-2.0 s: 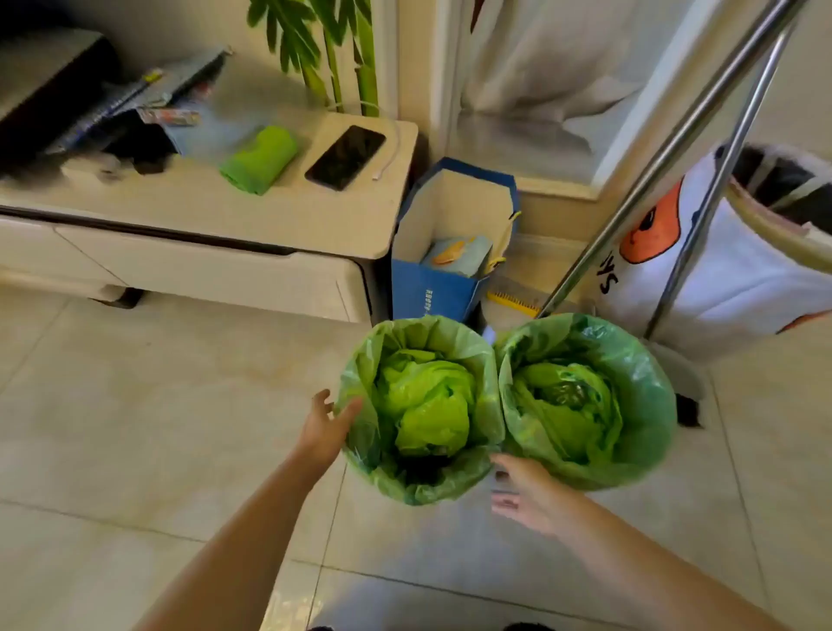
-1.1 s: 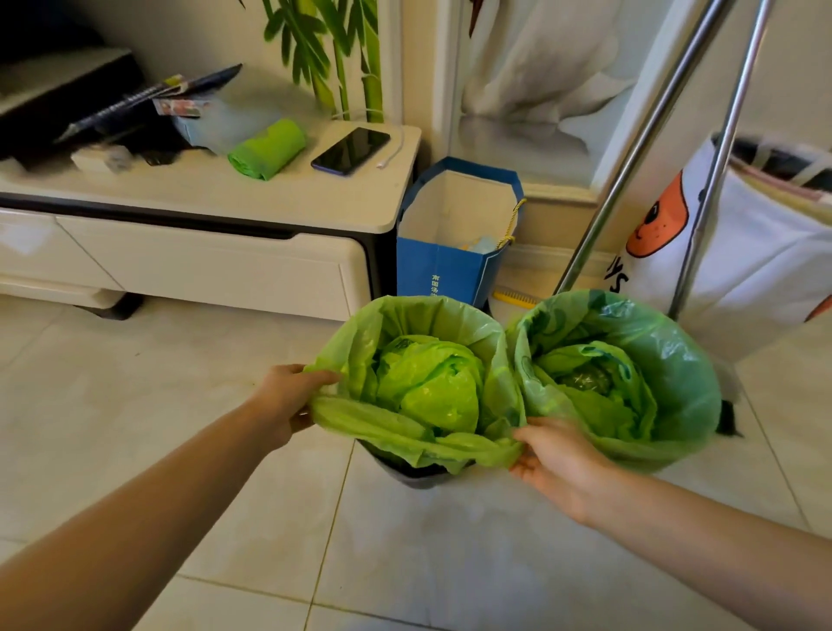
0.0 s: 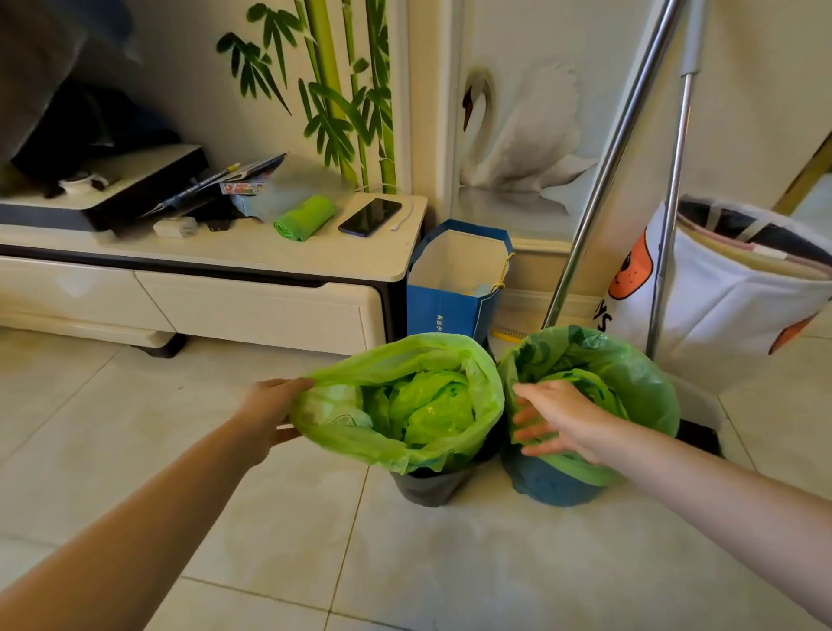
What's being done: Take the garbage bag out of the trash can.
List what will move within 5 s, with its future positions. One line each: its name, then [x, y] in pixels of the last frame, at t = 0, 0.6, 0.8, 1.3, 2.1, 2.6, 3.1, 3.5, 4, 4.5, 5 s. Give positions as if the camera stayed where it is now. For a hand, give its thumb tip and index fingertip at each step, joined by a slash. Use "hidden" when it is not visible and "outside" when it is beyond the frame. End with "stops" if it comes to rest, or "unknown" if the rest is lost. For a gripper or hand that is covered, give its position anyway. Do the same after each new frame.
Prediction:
green drawstring garbage bag: [408, 405] [420, 409] [421, 416] [419, 405] [410, 321] [411, 378] [404, 587] [385, 527] [373, 511] [383, 519] [383, 519]
left hand: [313, 385]/[311, 388] [283, 388]/[276, 385] [280, 396]/[272, 396] [301, 378]/[309, 378] [276, 216]/[288, 230] [139, 110]/[168, 121] [219, 417]/[229, 429] [213, 483]/[213, 487] [200, 449]/[204, 459] [370, 374]/[373, 383] [526, 370]/[522, 374]
right hand: [512, 389]/[518, 405] [560, 407]/[552, 402] [571, 426]/[564, 427] [523, 378]/[520, 384] [539, 225]/[527, 223] [704, 150]/[711, 133] [608, 461]/[606, 484] [549, 483]/[543, 480] [536, 469]/[534, 453] [609, 428]/[602, 429] [676, 402]/[671, 413]

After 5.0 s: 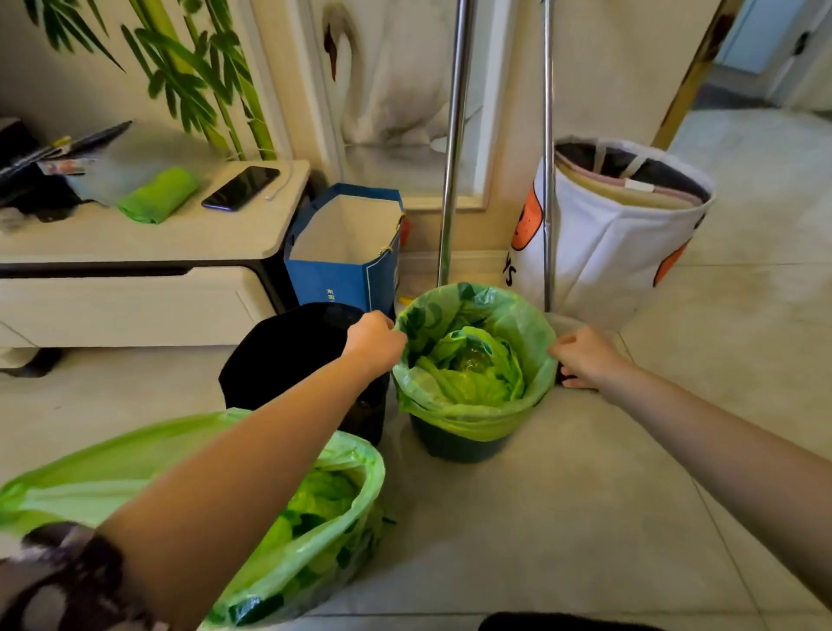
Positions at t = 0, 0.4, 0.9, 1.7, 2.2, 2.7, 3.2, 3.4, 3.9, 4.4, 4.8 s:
green drawstring garbage bag: [473, 360] [481, 367] [491, 360] [492, 350] [497, 339] [493, 278] [517, 287] [541, 381] [514, 565] [465, 543] [471, 541]
left hand: [400, 335]/[397, 340] [413, 355]/[411, 356] [420, 326]/[436, 351] [388, 318]/[388, 314] [377, 310]/[384, 301] [338, 187]/[351, 181] [292, 42]/[309, 25] [292, 93]/[318, 76] [354, 356]/[372, 374] [349, 465]/[349, 464] [371, 424]/[347, 426]
right hand: [550, 347]/[547, 357] [548, 381]/[546, 377] [563, 344]/[570, 349] [621, 327]/[601, 328] [625, 323]/[614, 319] [657, 185]/[649, 180] outside/[820, 54] outside [746, 375]/[745, 403] [607, 470]/[612, 488] [612, 520]/[620, 499]

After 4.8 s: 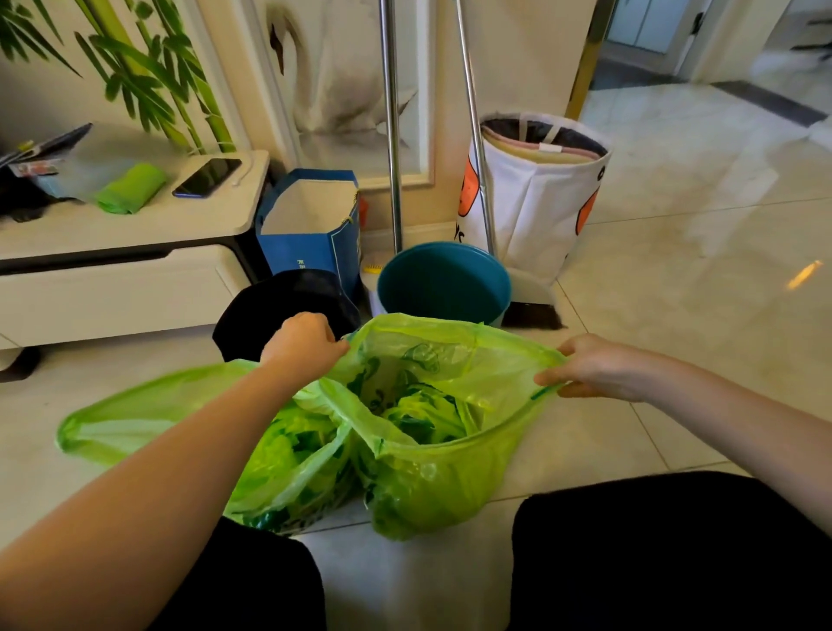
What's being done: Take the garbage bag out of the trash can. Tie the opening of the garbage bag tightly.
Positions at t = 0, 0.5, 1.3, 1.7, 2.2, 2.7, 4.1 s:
green drawstring garbage bag: [435, 420] [434, 420] [447, 421] [439, 425] [444, 425] [403, 462] [434, 475]
left hand: [348, 341]/[328, 347] [358, 337]/[361, 331] [311, 318]/[318, 320] [314, 303]/[318, 304] [353, 196]/[350, 193] [388, 215]/[387, 210] [489, 387]/[475, 358]
right hand: [533, 382]/[539, 370] [548, 397]/[554, 407] [596, 384]/[597, 375] [575, 331]/[570, 345] [496, 160]/[485, 167] [442, 217]/[435, 223] [485, 255]/[494, 254]

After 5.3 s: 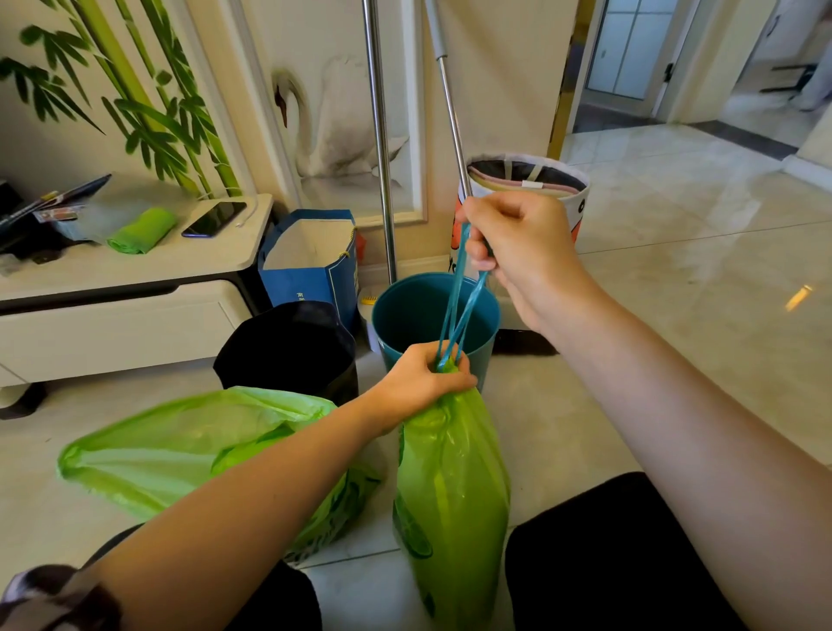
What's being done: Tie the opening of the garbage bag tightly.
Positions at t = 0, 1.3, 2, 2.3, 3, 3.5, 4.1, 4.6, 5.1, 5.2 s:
green drawstring garbage bag: [451, 501] [430, 487] [437, 485] [430, 492] [427, 496] [423, 494] [413, 493] [403, 493] stops
left hand: [476, 382]/[465, 381] [428, 364]/[432, 359] [409, 346]/[419, 354] [430, 377]/[442, 383] [425, 362]/[423, 386] [418, 364]/[424, 376] [408, 386]/[410, 380] [396, 373]/[393, 363] [408, 366]/[400, 361] [404, 371]/[398, 365]
right hand: [470, 207]/[454, 223] [437, 241]/[426, 251] [474, 226]/[463, 229] [465, 232]/[450, 234] [425, 358]/[437, 384] [457, 370]/[464, 395] [407, 397]/[402, 383] [405, 387]/[405, 380] [408, 371]/[399, 367] [407, 373]/[403, 372]

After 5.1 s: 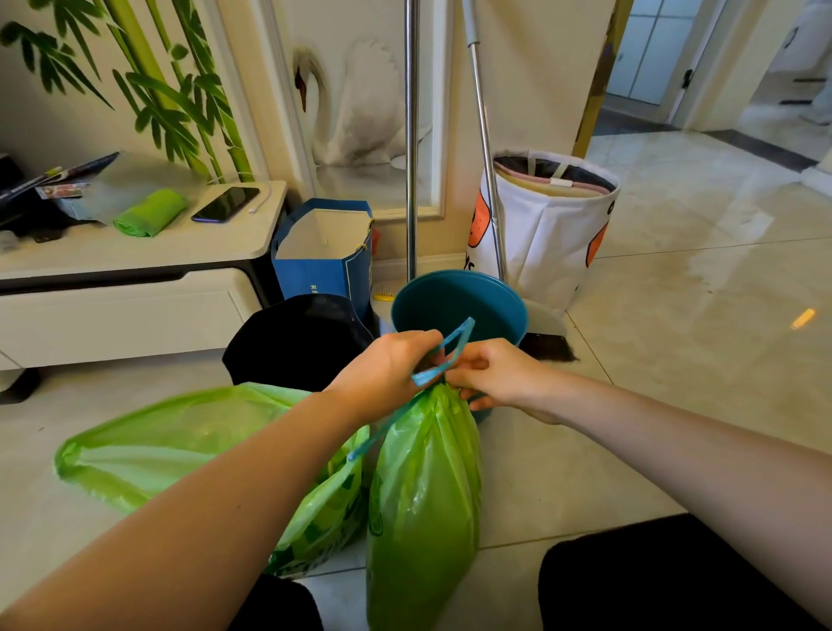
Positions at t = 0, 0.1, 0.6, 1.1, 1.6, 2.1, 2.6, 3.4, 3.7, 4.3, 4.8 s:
green drawstring garbage bag: [260, 474] [260, 474] [260, 474] [260, 474] [260, 474] [260, 474] [260, 474] [260, 474] [260, 474] [244, 478] [224, 483]
green drawstring garbage bag: [424, 503] [424, 504] [425, 502] [426, 504] [424, 505] [429, 502] [434, 517] [393, 519] stops
left hand: [443, 369]/[434, 364] [438, 375]/[432, 368] [435, 377]/[430, 371] [432, 377]/[428, 372] [431, 374]/[426, 370] [417, 335]/[422, 352] [389, 431]/[393, 432] [208, 414]/[214, 415] [172, 477]/[180, 459] [240, 543]/[253, 522] [204, 477]/[218, 467]
right hand: [443, 374]/[432, 370] [441, 377]/[437, 376] [454, 357]/[450, 355] [444, 372]/[440, 378] [491, 361]/[504, 360] [539, 288]/[551, 293] [541, 331]/[539, 330] [371, 353]/[360, 357] [321, 383]/[328, 395] [266, 411]/[278, 404] [258, 388]/[240, 394]

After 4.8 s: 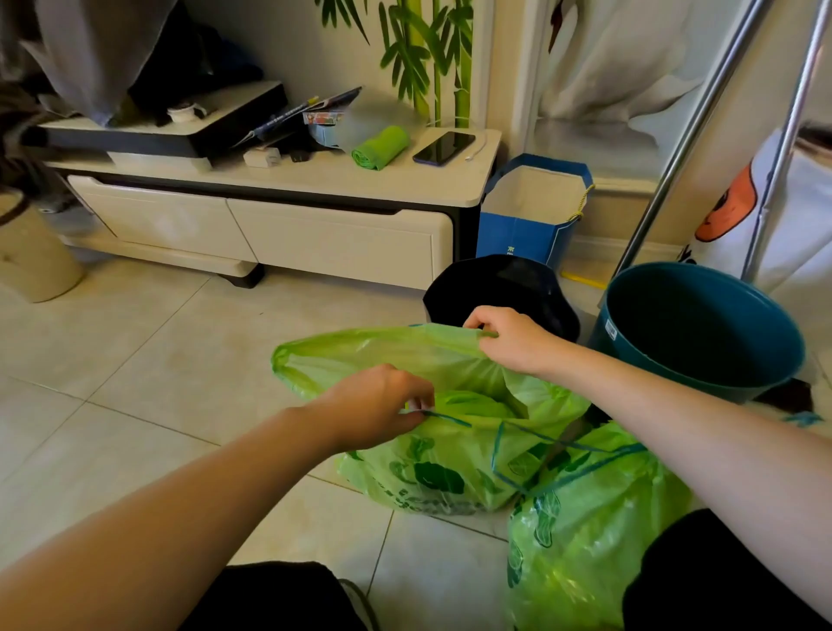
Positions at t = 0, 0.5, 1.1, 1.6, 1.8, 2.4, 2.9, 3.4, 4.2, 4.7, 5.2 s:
green drawstring garbage bag: [442, 420] [429, 436] [419, 429] [422, 422] [416, 426] [418, 425] [431, 440] [455, 439] [480, 437] [483, 449] [472, 442]
left hand: [427, 408]/[434, 403] [393, 418]/[405, 417] [383, 421]/[396, 421] [387, 347]/[386, 354] [374, 256]/[380, 272] [404, 168]/[412, 179] [427, 214]/[424, 207] [497, 327]/[484, 337] [487, 327]/[483, 328] [506, 332]/[511, 349] [471, 312]/[482, 321]
right hand: [478, 340]/[459, 340] [436, 378]/[413, 381] [411, 355]/[406, 347] [416, 305]/[425, 317] [419, 248]/[420, 258] [454, 167]/[445, 171] [435, 218]/[434, 219] [448, 198]/[445, 201] [536, 179]/[531, 185] [525, 183]/[518, 186] [554, 173]/[560, 184]

